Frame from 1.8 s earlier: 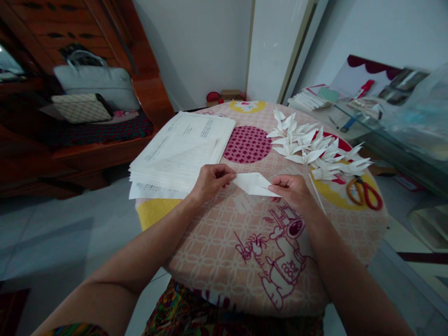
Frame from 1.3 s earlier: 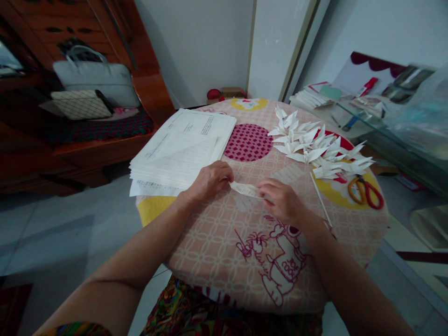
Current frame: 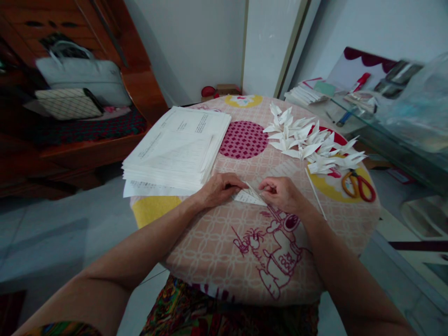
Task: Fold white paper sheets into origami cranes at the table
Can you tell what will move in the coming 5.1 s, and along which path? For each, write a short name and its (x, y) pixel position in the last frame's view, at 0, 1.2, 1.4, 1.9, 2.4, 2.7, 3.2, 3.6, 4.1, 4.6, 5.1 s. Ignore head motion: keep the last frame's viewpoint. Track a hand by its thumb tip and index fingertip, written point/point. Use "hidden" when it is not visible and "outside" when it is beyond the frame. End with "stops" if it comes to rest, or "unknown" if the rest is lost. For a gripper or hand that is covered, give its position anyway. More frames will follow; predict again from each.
left hand: (239, 188)/(248, 189) (244, 198)/(251, 192) (243, 198)/(251, 191) (240, 197)/(246, 192) (244, 197)/(249, 187) (245, 189)/(249, 187) (249, 193)/(246, 197) (238, 196)/(241, 197) (237, 193)/(240, 195) (244, 194)/(246, 195) (242, 199)/(241, 200)
right hand: (264, 194)/(259, 194) (258, 193)/(255, 194) (259, 193)/(256, 192) (260, 192)/(261, 198) (258, 188)/(264, 194) (256, 185)/(258, 189) (256, 183)/(257, 181) (255, 190)/(255, 188) (253, 197)/(247, 201) (255, 198)/(252, 205) (255, 199)/(245, 202)

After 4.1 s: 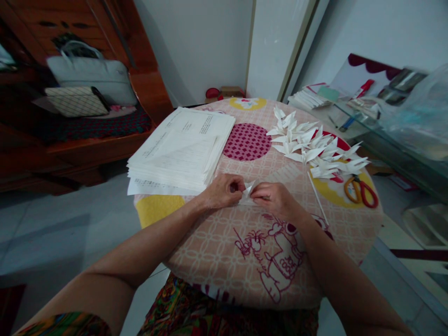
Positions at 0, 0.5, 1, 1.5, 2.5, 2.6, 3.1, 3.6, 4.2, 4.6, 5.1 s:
folded white paper with printed text: (248, 194) (252, 193) (251, 192) (247, 188) (248, 193) (247, 193) (247, 192) (248, 187) (245, 188) stops
left hand: (240, 195)/(243, 196) (247, 196)/(249, 197) (244, 201)/(244, 202) (242, 190)/(238, 194) (236, 198)/(239, 196) (235, 198)/(240, 195) (235, 198)/(240, 194) (248, 196)/(246, 183) (241, 184)/(238, 186) (240, 181)/(239, 183) (241, 181)/(245, 179)
right hand: (255, 199)/(249, 203) (257, 200)/(254, 207) (257, 201)/(247, 204) (256, 204)/(244, 206) (255, 205)/(239, 206) (255, 204)/(239, 206) (252, 204)/(238, 206) (248, 203)/(238, 204) (250, 197)/(248, 195) stops

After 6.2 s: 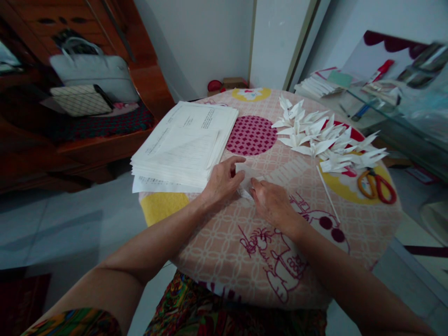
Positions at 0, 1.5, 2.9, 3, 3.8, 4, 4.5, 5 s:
folded white paper with printed text: (247, 185) (248, 183) (256, 187) (258, 189) (252, 188) (252, 188) (258, 190) (250, 188)
left hand: (241, 174)/(246, 163) (231, 183)/(248, 179) (246, 188)/(245, 188) (247, 189)/(246, 189) (244, 185)/(244, 187) (242, 185)/(252, 177) (242, 187)/(258, 184) (242, 187)/(251, 178)
right hand: (252, 189)/(252, 188) (257, 195)/(249, 187) (274, 197)/(267, 187) (277, 195)/(270, 187) (265, 195)/(255, 189) (266, 195)/(255, 191) (281, 193)/(274, 198) (256, 199)/(249, 179)

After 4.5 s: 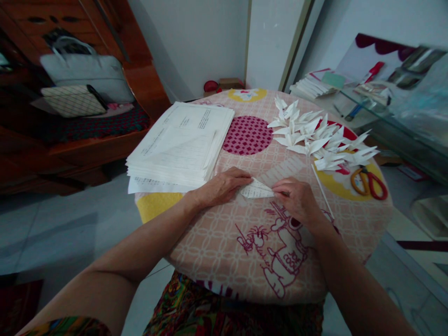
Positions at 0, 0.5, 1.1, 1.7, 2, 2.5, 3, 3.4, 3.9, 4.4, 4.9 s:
folded white paper with printed text: (255, 189) (247, 187) (246, 187) (245, 187) (243, 187) (244, 188) (246, 188) (244, 188) (241, 187) stops
left hand: (239, 186)/(255, 183) (239, 187)/(248, 177) (239, 183)/(242, 176) (225, 179)/(233, 176) (220, 176)/(228, 174) (238, 187)/(245, 180) (238, 186)/(242, 183) (236, 185)/(241, 184) (228, 182)/(231, 182) (227, 180)/(228, 183) (224, 180)/(226, 184)
right hand: (277, 192)/(271, 196) (253, 198)/(246, 178) (251, 202)/(245, 179) (251, 202)/(244, 179) (251, 202)/(244, 182) (250, 202)/(244, 183) (259, 197)/(250, 193) (253, 195)/(246, 182) (251, 196)/(243, 185) (251, 197)/(243, 185) (244, 200)/(233, 186)

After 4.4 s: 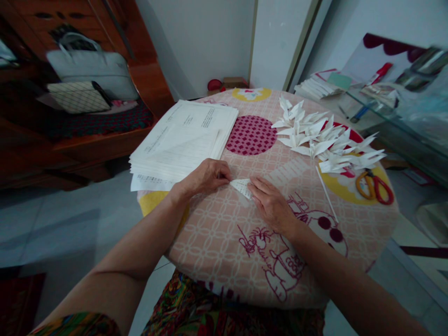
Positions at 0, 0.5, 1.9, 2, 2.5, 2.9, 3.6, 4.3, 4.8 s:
folded white paper with printed text: (244, 188) (241, 188) (239, 186) (239, 186) (248, 189) (253, 191) (254, 190) (256, 189) (266, 185)
left hand: (229, 180)/(230, 183) (226, 180)/(228, 183) (225, 179)/(241, 168) (222, 179)/(239, 168) (254, 194)/(262, 176) (246, 191)/(258, 179) (246, 191)/(258, 181) (246, 190)/(251, 178) (264, 182)/(257, 182)
right hand: (254, 198)/(246, 185) (247, 201)/(236, 186) (243, 204)/(235, 187) (243, 204)/(235, 187) (243, 205)/(238, 190) (263, 202)/(254, 193) (264, 201)/(255, 201) (263, 187)/(264, 187) (274, 180)/(275, 181)

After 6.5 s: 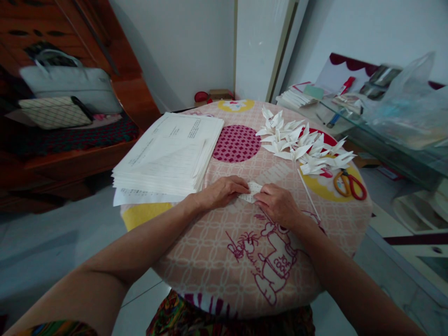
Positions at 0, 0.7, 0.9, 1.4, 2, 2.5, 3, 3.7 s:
left hand: (240, 192)/(251, 194) (246, 198)/(252, 197) (247, 198)/(250, 199) (247, 196)/(247, 198) (247, 197)/(247, 198) (242, 194)/(243, 197) (241, 192)/(239, 195) (238, 191)/(238, 195)

